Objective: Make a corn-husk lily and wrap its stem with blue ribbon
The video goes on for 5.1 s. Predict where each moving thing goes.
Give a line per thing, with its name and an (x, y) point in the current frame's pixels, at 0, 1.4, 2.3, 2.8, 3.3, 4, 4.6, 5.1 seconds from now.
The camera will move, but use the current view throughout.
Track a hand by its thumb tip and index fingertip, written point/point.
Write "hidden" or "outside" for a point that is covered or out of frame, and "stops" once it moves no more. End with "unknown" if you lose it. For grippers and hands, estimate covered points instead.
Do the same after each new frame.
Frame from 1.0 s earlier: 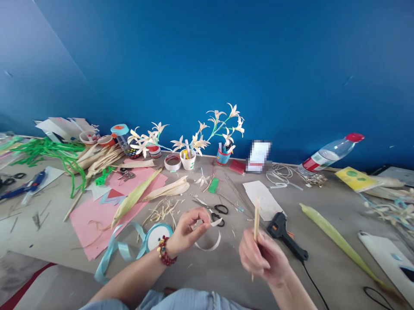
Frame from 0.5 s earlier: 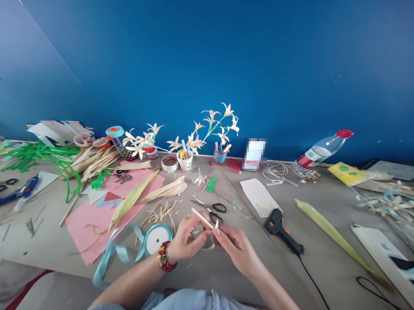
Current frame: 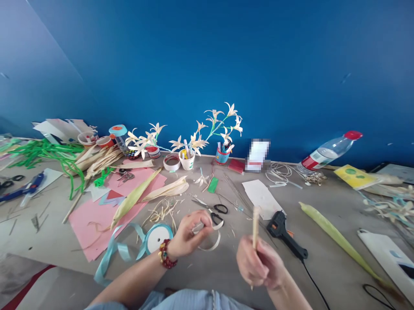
wooden stick: (254, 245) (223, 237) (227, 227) (224, 231) (219, 231) (251, 219) (257, 223) (261, 227)
curled corn-husk petal: (217, 226) (221, 229) (221, 227) (221, 229) (217, 225) (218, 219) (207, 195) (205, 194)
left hand: (213, 230)/(212, 234) (213, 231)/(213, 233) (216, 230)/(213, 233) (215, 230)/(213, 231) (213, 230)/(212, 233) (211, 221)/(209, 226) (204, 193)/(204, 196) (198, 191)/(201, 191)
right hand: (246, 234)/(250, 261) (219, 233)/(222, 249) (224, 230)/(224, 241) (220, 226)/(223, 247) (217, 228)/(222, 250) (241, 216)/(241, 227) (231, 219)/(235, 228) (234, 218)/(234, 224)

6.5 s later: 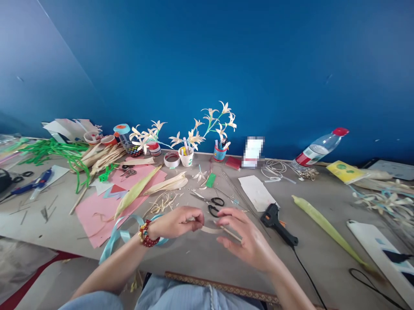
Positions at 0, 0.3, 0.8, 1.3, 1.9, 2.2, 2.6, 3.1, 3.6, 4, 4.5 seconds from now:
pale corn-husk strip: (210, 230) (210, 203) (195, 204) (190, 200) (201, 197) (200, 198) (201, 200) (199, 199) (193, 195) (193, 194) (203, 202)
black-handled scissors: (209, 202) (209, 202) (210, 202) (215, 207) (220, 226) (218, 224) (218, 224) (218, 224) (218, 225) (219, 227) (228, 222)
left hand: (201, 225)/(202, 230) (200, 204)/(201, 205) (197, 205)/(197, 210) (188, 197)/(189, 201) (196, 193)/(196, 198) (196, 194)/(196, 199) (198, 196)/(198, 201) (198, 196)/(197, 202) (197, 196)/(198, 202) (199, 196)/(199, 203) (206, 200)/(205, 208)
right hand: (222, 236)/(220, 227) (223, 216)/(223, 223) (218, 210)/(217, 205) (226, 210)/(223, 208) (227, 242)/(217, 236) (224, 238)/(217, 235) (221, 237)/(219, 235) (220, 237)/(222, 237) (220, 239)/(223, 241) (220, 239)/(225, 243) (227, 233)/(226, 235)

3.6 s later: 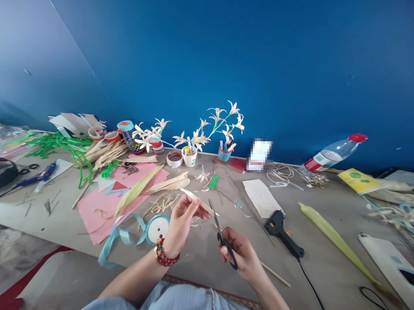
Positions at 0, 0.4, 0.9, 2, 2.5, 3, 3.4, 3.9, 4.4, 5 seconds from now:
pale corn-husk strip: (195, 198) (195, 197) (205, 206) (222, 214) (218, 205) stops
black-handled scissors: (219, 230) (221, 232) (231, 228) (240, 214) (223, 237) stops
left hand: (200, 200)/(200, 206) (201, 200)/(201, 207) (208, 205)/(207, 213) (220, 224)/(217, 228) (215, 218)/(215, 224) stops
right hand: (221, 247)/(224, 248) (221, 247)/(227, 250) (230, 241)/(228, 242) (226, 220)/(229, 218) (223, 254)/(226, 256) stops

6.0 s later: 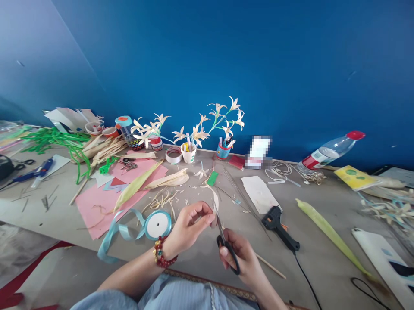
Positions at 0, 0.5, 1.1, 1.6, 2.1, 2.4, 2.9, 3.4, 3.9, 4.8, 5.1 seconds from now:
pale corn-husk strip: (215, 203) (213, 211) (214, 225) (211, 217) (208, 211) (206, 209) (206, 209) (205, 208) (216, 219) (214, 212) (215, 212)
black-handled scissors: (221, 232) (220, 231) (229, 212) (237, 216) (222, 232) (220, 230) (221, 231) (222, 232) (241, 218) (220, 231) (220, 231)
left hand: (214, 214)/(214, 223) (212, 213)/(211, 223) (214, 223)/(211, 227) (213, 219)/(211, 224) (211, 212)/(211, 219) (211, 212)/(210, 218) (211, 212)/(210, 219) (210, 212)/(209, 219) (218, 224)/(214, 229) (213, 216)/(212, 223) (213, 216)/(212, 223)
right hand: (221, 246)/(226, 251) (219, 244)/(227, 250) (215, 228)/(220, 221) (219, 222)/(224, 218) (223, 252)/(223, 250) (219, 249)/(224, 248) (218, 250)/(228, 248) (219, 248)/(232, 247) (219, 228)/(227, 219) (218, 246)/(221, 246) (217, 247)/(222, 247)

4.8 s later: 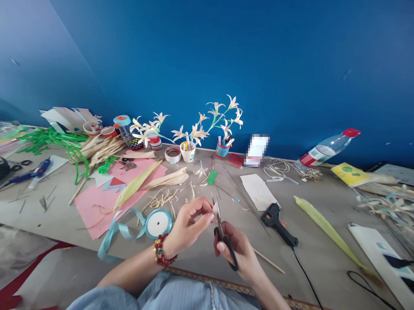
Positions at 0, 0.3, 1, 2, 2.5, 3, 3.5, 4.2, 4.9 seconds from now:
pale corn-husk strip: (214, 209) (215, 209) (214, 212) (212, 218) (218, 228) (220, 228) (220, 230) (209, 234) (209, 233)
black-handled scissors: (220, 228) (220, 227) (220, 227) (228, 224) (237, 217) (250, 222) (253, 235) (219, 253) (220, 256)
left hand: (213, 213)/(212, 220) (213, 213)/(212, 220) (214, 214)/(213, 222) (211, 217)/(210, 224) (212, 237)/(214, 241) (213, 214)/(218, 219) (222, 234)/(221, 238) (212, 238)/(211, 243) (212, 238)/(210, 244)
right hand: (219, 243)/(221, 243) (217, 243)/(222, 243) (216, 243)/(224, 244) (222, 238)/(231, 240) (221, 234)/(225, 222) (231, 234)/(238, 223) (227, 235)/(233, 232) (214, 279)/(219, 269) (216, 282)/(222, 274)

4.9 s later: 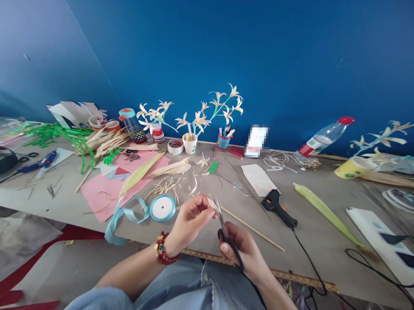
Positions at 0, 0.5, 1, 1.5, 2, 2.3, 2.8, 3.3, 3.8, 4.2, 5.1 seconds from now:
pale corn-husk strip: (213, 205) (213, 202) (213, 200) (214, 201) (214, 202) (214, 205) (214, 203) (212, 204) (214, 203) (215, 196) (220, 189)
black-handled scissors: (223, 227) (224, 226) (225, 226) (226, 226) (228, 226) (228, 226) (233, 217) (239, 204) (234, 200) (232, 204) (232, 204)
left hand: (216, 208)/(214, 214) (216, 208)/(214, 214) (215, 206)/(215, 213) (216, 206)/(216, 212) (215, 207)/(214, 212) (215, 208)/(215, 214) (216, 204)/(216, 211) (214, 201)/(214, 210) (216, 204)/(212, 206) (213, 202)/(211, 203) (217, 191)/(213, 197)
right hand: (221, 246)/(226, 245) (222, 243)/(229, 243) (223, 242)/(232, 243) (224, 241)/(235, 241) (225, 240)/(238, 240) (225, 239)/(239, 239) (229, 228)/(233, 233) (237, 208)/(248, 213) (235, 209)/(241, 204) (222, 196)/(226, 202) (235, 191)/(235, 197)

